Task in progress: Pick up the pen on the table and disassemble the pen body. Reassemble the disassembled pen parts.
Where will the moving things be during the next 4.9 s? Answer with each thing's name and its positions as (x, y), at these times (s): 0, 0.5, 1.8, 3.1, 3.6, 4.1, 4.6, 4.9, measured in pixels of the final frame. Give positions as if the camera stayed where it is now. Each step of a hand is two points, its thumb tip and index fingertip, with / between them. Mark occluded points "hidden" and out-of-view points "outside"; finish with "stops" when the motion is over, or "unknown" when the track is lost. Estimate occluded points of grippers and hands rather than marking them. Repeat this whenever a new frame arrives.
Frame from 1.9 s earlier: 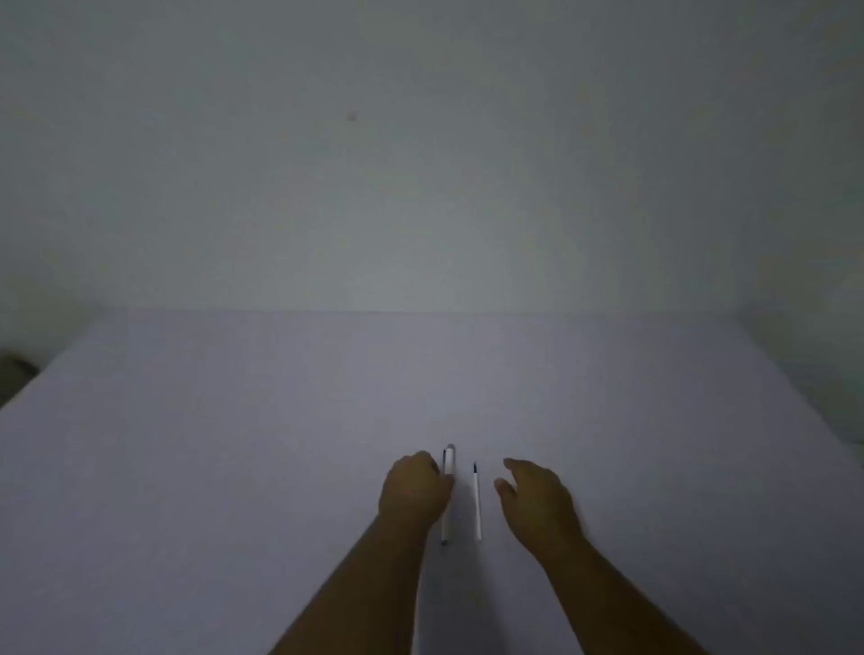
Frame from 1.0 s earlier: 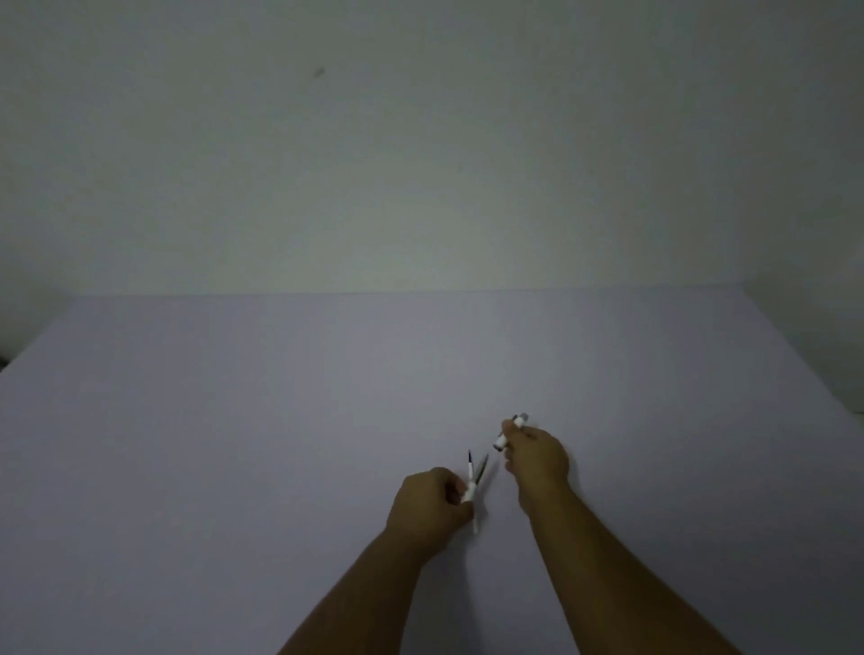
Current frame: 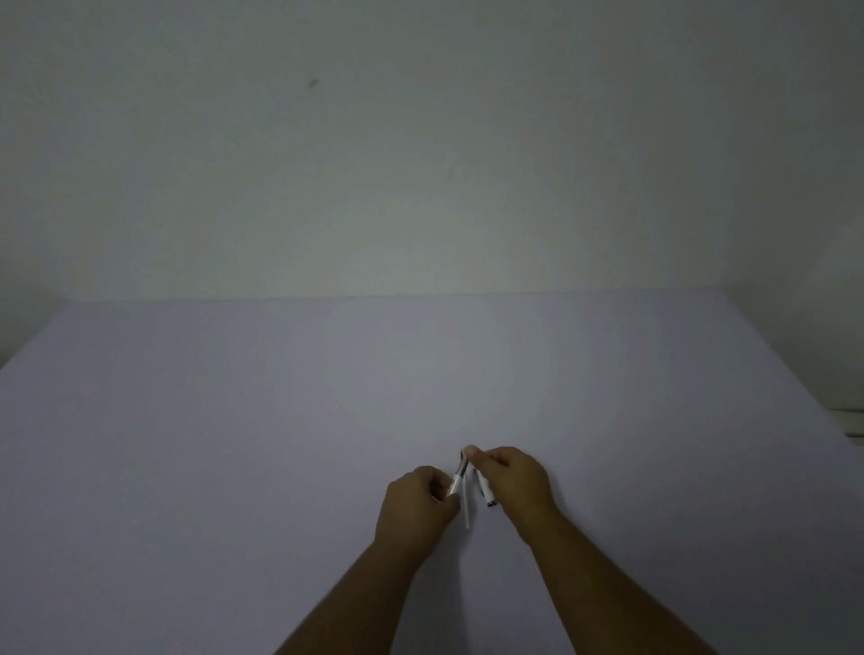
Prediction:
silver pen tip section: (463, 467) (474, 466) (482, 467) (486, 457) (511, 415) (498, 479) (495, 489) (495, 489)
clear refill with dark ink: hidden hidden hidden hidden (479, 495) (453, 470) (453, 469) (465, 469)
left hand: (454, 488)/(449, 484) (462, 474)/(461, 470) (467, 477)/(464, 474) (464, 479)/(460, 477) (459, 487)/(467, 467) (449, 502)/(455, 485) (450, 502)/(457, 486) (459, 499)/(465, 482)
right hand: (467, 447)/(478, 474) (471, 446)/(471, 464) (474, 452)/(476, 465) (480, 456)/(475, 443) (504, 410)/(519, 400) (504, 481)/(501, 472) (506, 477)/(504, 467) (491, 462)/(484, 463)

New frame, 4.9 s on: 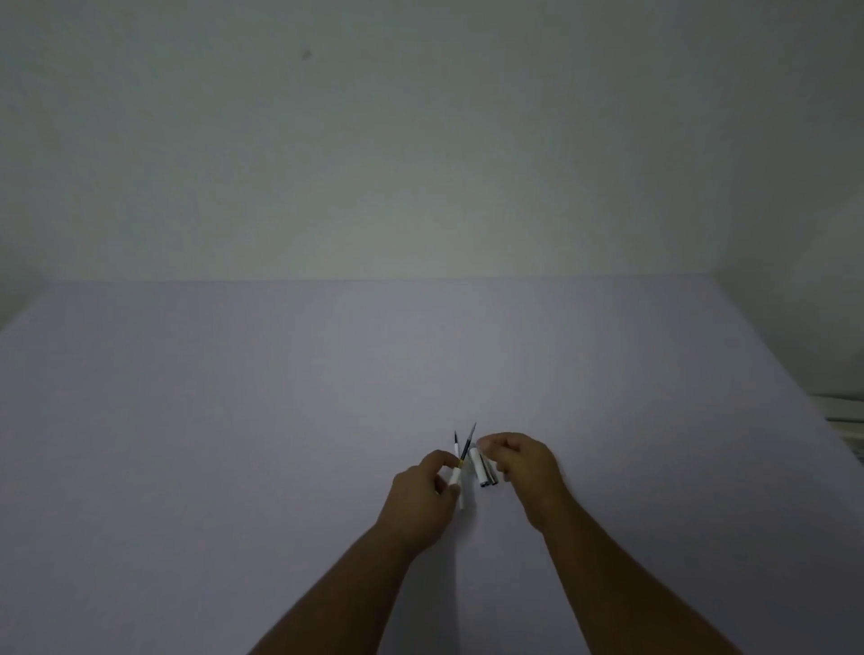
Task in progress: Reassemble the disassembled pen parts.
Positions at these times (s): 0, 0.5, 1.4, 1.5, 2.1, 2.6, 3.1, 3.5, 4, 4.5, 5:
white pen barrel: (454, 478) (449, 476) (433, 474) (428, 473) (411, 483) (435, 477) (457, 476) (455, 469) (441, 476) (445, 475) (453, 477)
silver pen tip section: (490, 470) (490, 470) (490, 470) (490, 470) (490, 470) (490, 470) (490, 470) (490, 470) (484, 461) (488, 434) (479, 420)
clear refill with dark ink: (467, 446) (517, 466) (499, 488) stops
white refill with black tip: (459, 470) (459, 470) (459, 470) (459, 470) (450, 463) (465, 430) (475, 451) (462, 447) (449, 455) (454, 456) (463, 456)
left hand: (454, 479)/(460, 463) (451, 472)/(447, 456) (435, 474)/(431, 466) (433, 473)/(428, 467) (413, 480)/(407, 476) (436, 479)/(433, 476) (459, 477)/(456, 474) (460, 472)/(459, 458) (448, 478)/(449, 457) (449, 475)/(452, 456) (459, 475)/(459, 454)
right hand: (485, 443)/(478, 445) (512, 444)/(513, 455) (501, 458)/(509, 462) (492, 449)/(497, 459) (454, 468)/(461, 465) (461, 439)/(458, 449) (484, 427)/(485, 440) (496, 439)/(493, 448) (494, 464)/(495, 470) (491, 432)/(488, 436) (478, 419)/(477, 422)

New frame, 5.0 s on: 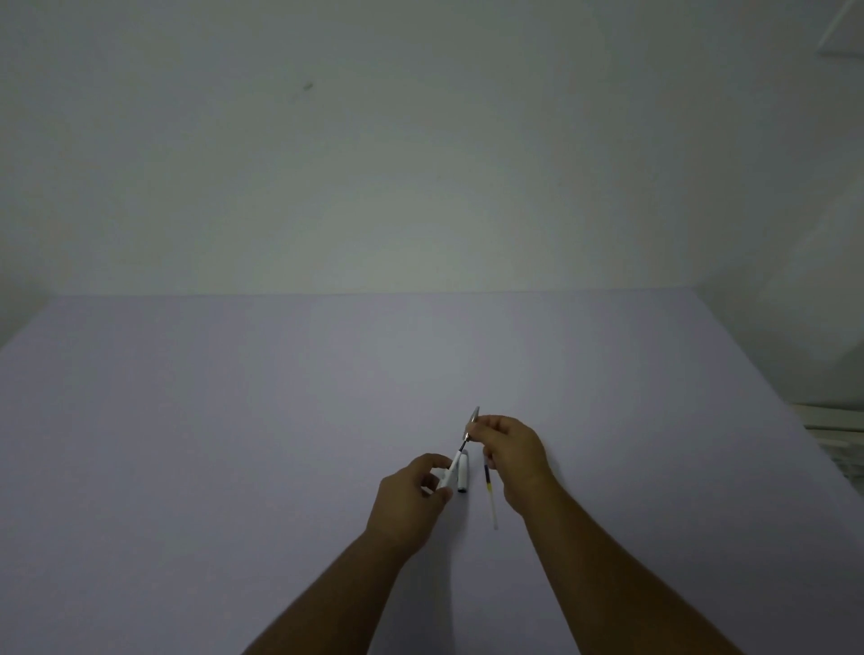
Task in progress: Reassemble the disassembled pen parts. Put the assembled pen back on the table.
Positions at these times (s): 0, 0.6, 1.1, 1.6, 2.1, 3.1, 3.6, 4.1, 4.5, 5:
silver pen tip section: (470, 425) (464, 438) (465, 443) (472, 446) (472, 450) (470, 468) (470, 460) (473, 456) (471, 450) (460, 447)
left hand: (450, 478)/(450, 458) (447, 482)/(448, 474) (449, 472)/(447, 463) (455, 475)/(452, 467) (458, 479)/(459, 473) (460, 491)/(458, 485) (460, 484)/(454, 476) (457, 479)/(454, 471) (455, 467)/(451, 461) (450, 473)/(444, 467)
right hand: (468, 425)/(467, 428) (459, 437)/(455, 441) (451, 445)/(462, 453) (452, 447)/(466, 460) (457, 439)/(468, 463) (453, 442)/(470, 460) (457, 454)/(457, 458) (457, 439)/(469, 464) (455, 433)/(462, 458) (450, 441)/(448, 446)

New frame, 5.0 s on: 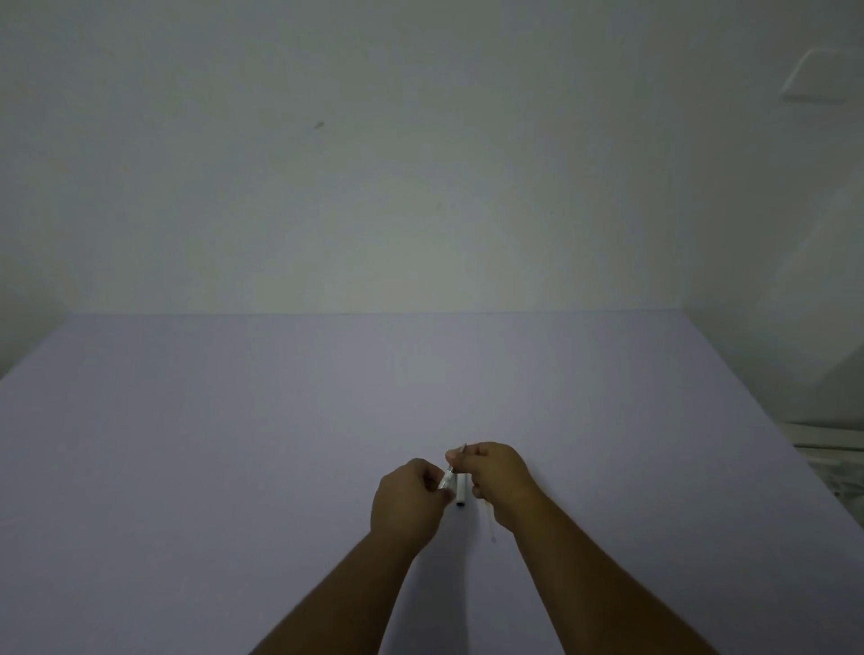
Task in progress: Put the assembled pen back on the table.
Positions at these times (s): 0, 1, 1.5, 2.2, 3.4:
white pen barrel: (445, 481) (425, 493) (443, 493) (449, 502) (451, 509)
white pen cap: (460, 489) (449, 434) (452, 458) (454, 471) (451, 476)
silver pen tip section: (458, 459) (433, 469) hidden hidden hidden
clear refill with dark ink: (491, 521) hidden hidden (485, 500) (478, 508)
left hand: (448, 484)/(442, 478) (433, 498)/(428, 490) (450, 496)/(447, 493) (461, 503)/(450, 499) (463, 510)/(447, 509)
right hand: (449, 454)/(447, 459) (453, 424)/(448, 434) (447, 455)/(445, 461) (484, 499)/(487, 508) (478, 511)/(480, 518)

